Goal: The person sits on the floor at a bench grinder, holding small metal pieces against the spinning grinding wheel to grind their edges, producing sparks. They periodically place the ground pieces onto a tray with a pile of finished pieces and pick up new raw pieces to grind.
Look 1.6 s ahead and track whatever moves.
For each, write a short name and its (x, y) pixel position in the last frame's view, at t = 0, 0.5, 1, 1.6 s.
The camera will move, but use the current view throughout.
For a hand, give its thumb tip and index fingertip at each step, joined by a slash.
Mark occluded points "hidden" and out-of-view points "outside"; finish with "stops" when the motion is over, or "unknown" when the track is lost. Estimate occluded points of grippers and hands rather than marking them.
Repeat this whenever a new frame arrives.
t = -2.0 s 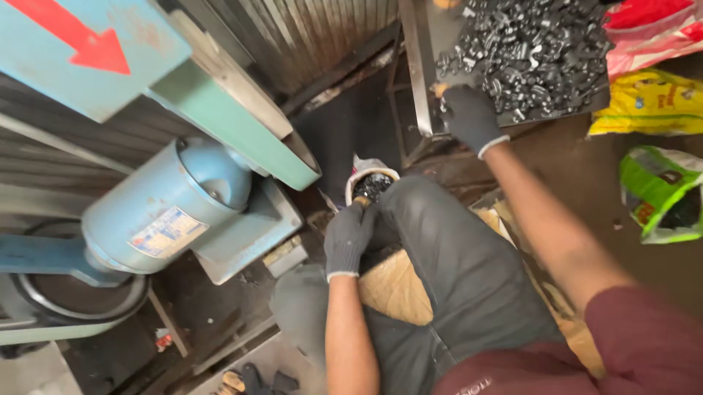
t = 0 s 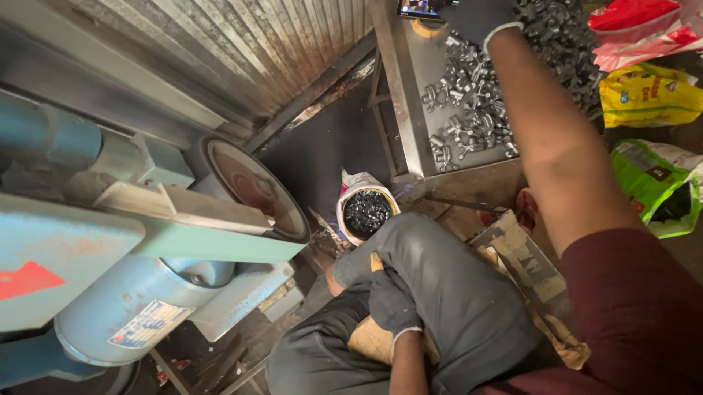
left hand: (389, 267)/(371, 254) (391, 269)/(383, 269) (392, 267)/(377, 259) (388, 266)/(375, 258)

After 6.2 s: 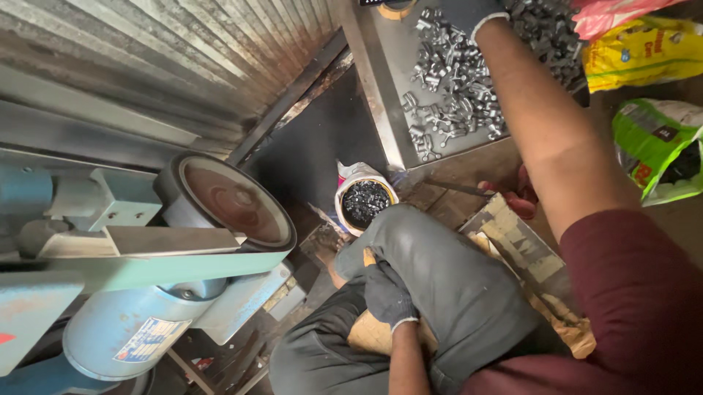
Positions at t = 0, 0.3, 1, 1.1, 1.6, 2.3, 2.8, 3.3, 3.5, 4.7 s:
small metal piece: hidden hidden (391, 154) (383, 222) (369, 267) (358, 276) (362, 273) (308, 248) (301, 237) (307, 228)
left hand: (382, 259)/(372, 254) (382, 260)/(372, 255) (376, 251)/(366, 251) (372, 254)/(368, 248) (381, 277)/(377, 267) (368, 270)/(372, 268) (371, 280)/(372, 270) (311, 252)/(309, 252) (316, 251)/(306, 246) (309, 243)/(311, 242)

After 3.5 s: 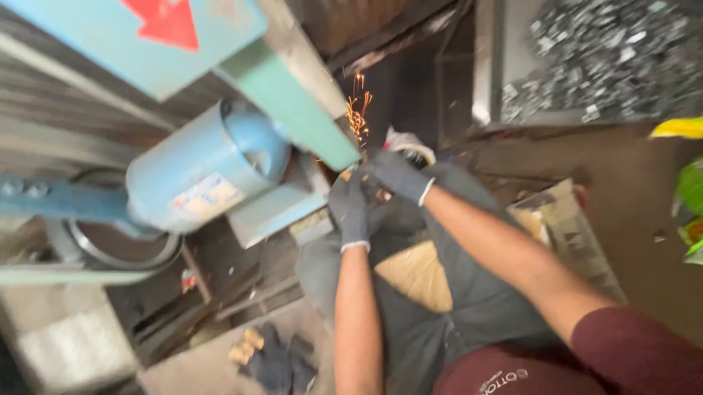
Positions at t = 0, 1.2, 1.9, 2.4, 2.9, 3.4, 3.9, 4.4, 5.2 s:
small metal piece: (357, 166) (370, 154) (377, 172) (370, 156) (368, 172) (359, 165) (369, 161) hidden hidden
left hand: (368, 182)/(358, 175) (369, 168)/(368, 170) (369, 182)/(365, 174) (366, 157)/(371, 172) (360, 181)/(355, 164) (354, 171)/(359, 182) (366, 169)/(364, 169) (369, 179)/(364, 188) (404, 196)/(397, 194)
right hand: (358, 168)/(366, 174) (375, 161)/(369, 157) (377, 177)/(376, 174) (371, 151)/(375, 148) (375, 181)/(366, 170) (362, 165)/(360, 160) (379, 162)/(373, 157) (407, 148)/(405, 133) (520, 68)/(522, 55)

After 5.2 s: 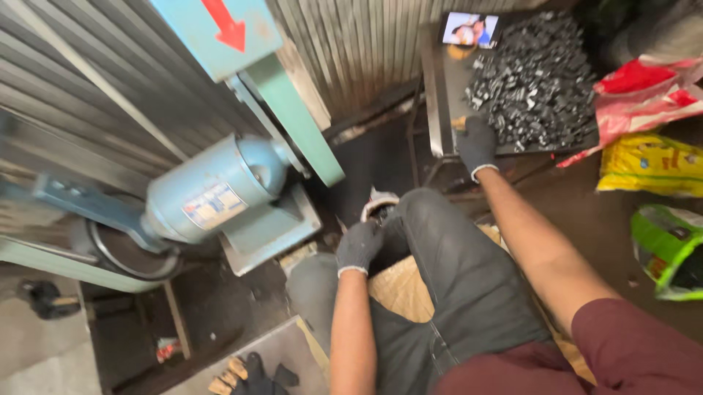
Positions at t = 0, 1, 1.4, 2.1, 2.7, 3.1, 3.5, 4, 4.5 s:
small metal piece: hidden (348, 198) (343, 200) (347, 183) (351, 202) (350, 189) (351, 199) (340, 196) (348, 195)
left hand: (381, 225)/(376, 227) (350, 208)/(350, 209) (343, 204)/(347, 210) (349, 193)/(354, 200) (348, 204)/(346, 212) (350, 192)/(349, 194) (342, 207)/(341, 197) (339, 205)/(338, 213) (345, 200)/(344, 197)
right hand: (460, 122)/(460, 114) (354, 205)/(347, 198) (344, 198)/(341, 197) (353, 188)/(352, 191) (354, 197)/(359, 200) (354, 183)/(355, 182) (358, 205)/(351, 191) (345, 194)/(345, 197) (356, 194)/(355, 193)

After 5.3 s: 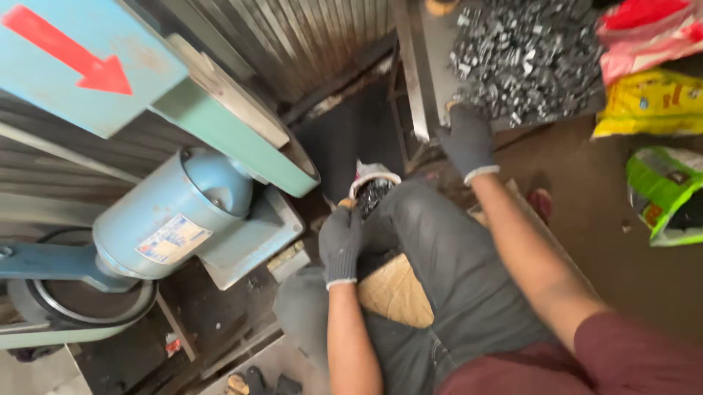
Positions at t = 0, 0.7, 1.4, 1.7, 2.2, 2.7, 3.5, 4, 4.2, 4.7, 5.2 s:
small metal piece: hidden (353, 201) (320, 195) (321, 195) (322, 178) (337, 193) (330, 183) (331, 200) (320, 193) (326, 195) (324, 182)
left hand: (357, 208)/(351, 206) (356, 215)/(355, 205) (324, 202)/(324, 208) (325, 202)/(327, 216) (327, 189)/(335, 204) (331, 206)/(324, 197) (325, 193)/(331, 190) (326, 210)/(319, 200) (320, 202)/(326, 214) (324, 200)/(324, 209) (324, 197)/(321, 191)
right hand: (433, 128)/(442, 107) (357, 213)/(350, 193) (323, 195)/(319, 195) (328, 196)/(322, 195) (332, 185)/(331, 187) (340, 201)/(335, 190) (341, 183)/(336, 174) (339, 201)/(337, 205) (328, 194)/(331, 197) (334, 192)/(334, 195) (333, 180)/(327, 172)

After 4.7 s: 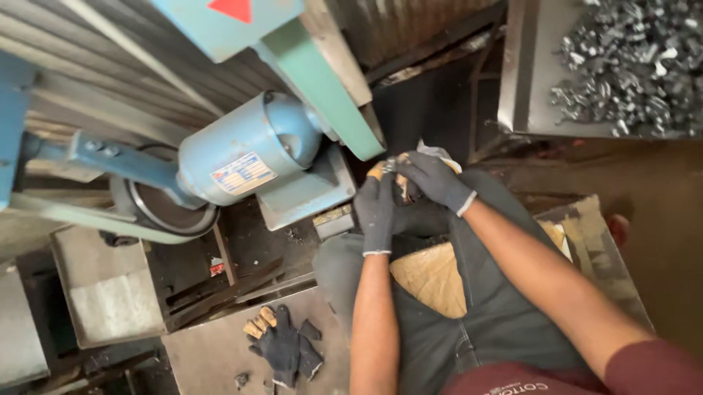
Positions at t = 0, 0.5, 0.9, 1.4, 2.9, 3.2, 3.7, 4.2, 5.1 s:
small metal piece: (390, 166) (392, 152) hidden hidden hidden hidden hidden hidden hidden
small metal piece: hidden hidden hidden hidden (431, 181) (411, 185) (384, 163) (382, 161) (392, 145)
left hand: (388, 170)/(385, 179) (389, 167)/(387, 161) (424, 194)/(417, 191) (429, 204)/(423, 199) (420, 195)/(418, 188) (412, 197)/(414, 193) (384, 174)/(383, 173) (386, 173)/(383, 186) (389, 157)/(392, 162)
right hand: (399, 164)/(398, 167) (401, 151)/(397, 142) (560, 108)/(571, 98) (566, 112)/(569, 101) (431, 189)/(432, 169) (416, 195)/(410, 180) (385, 172)/(376, 165) (387, 165)/(386, 161) (399, 150)/(397, 153)

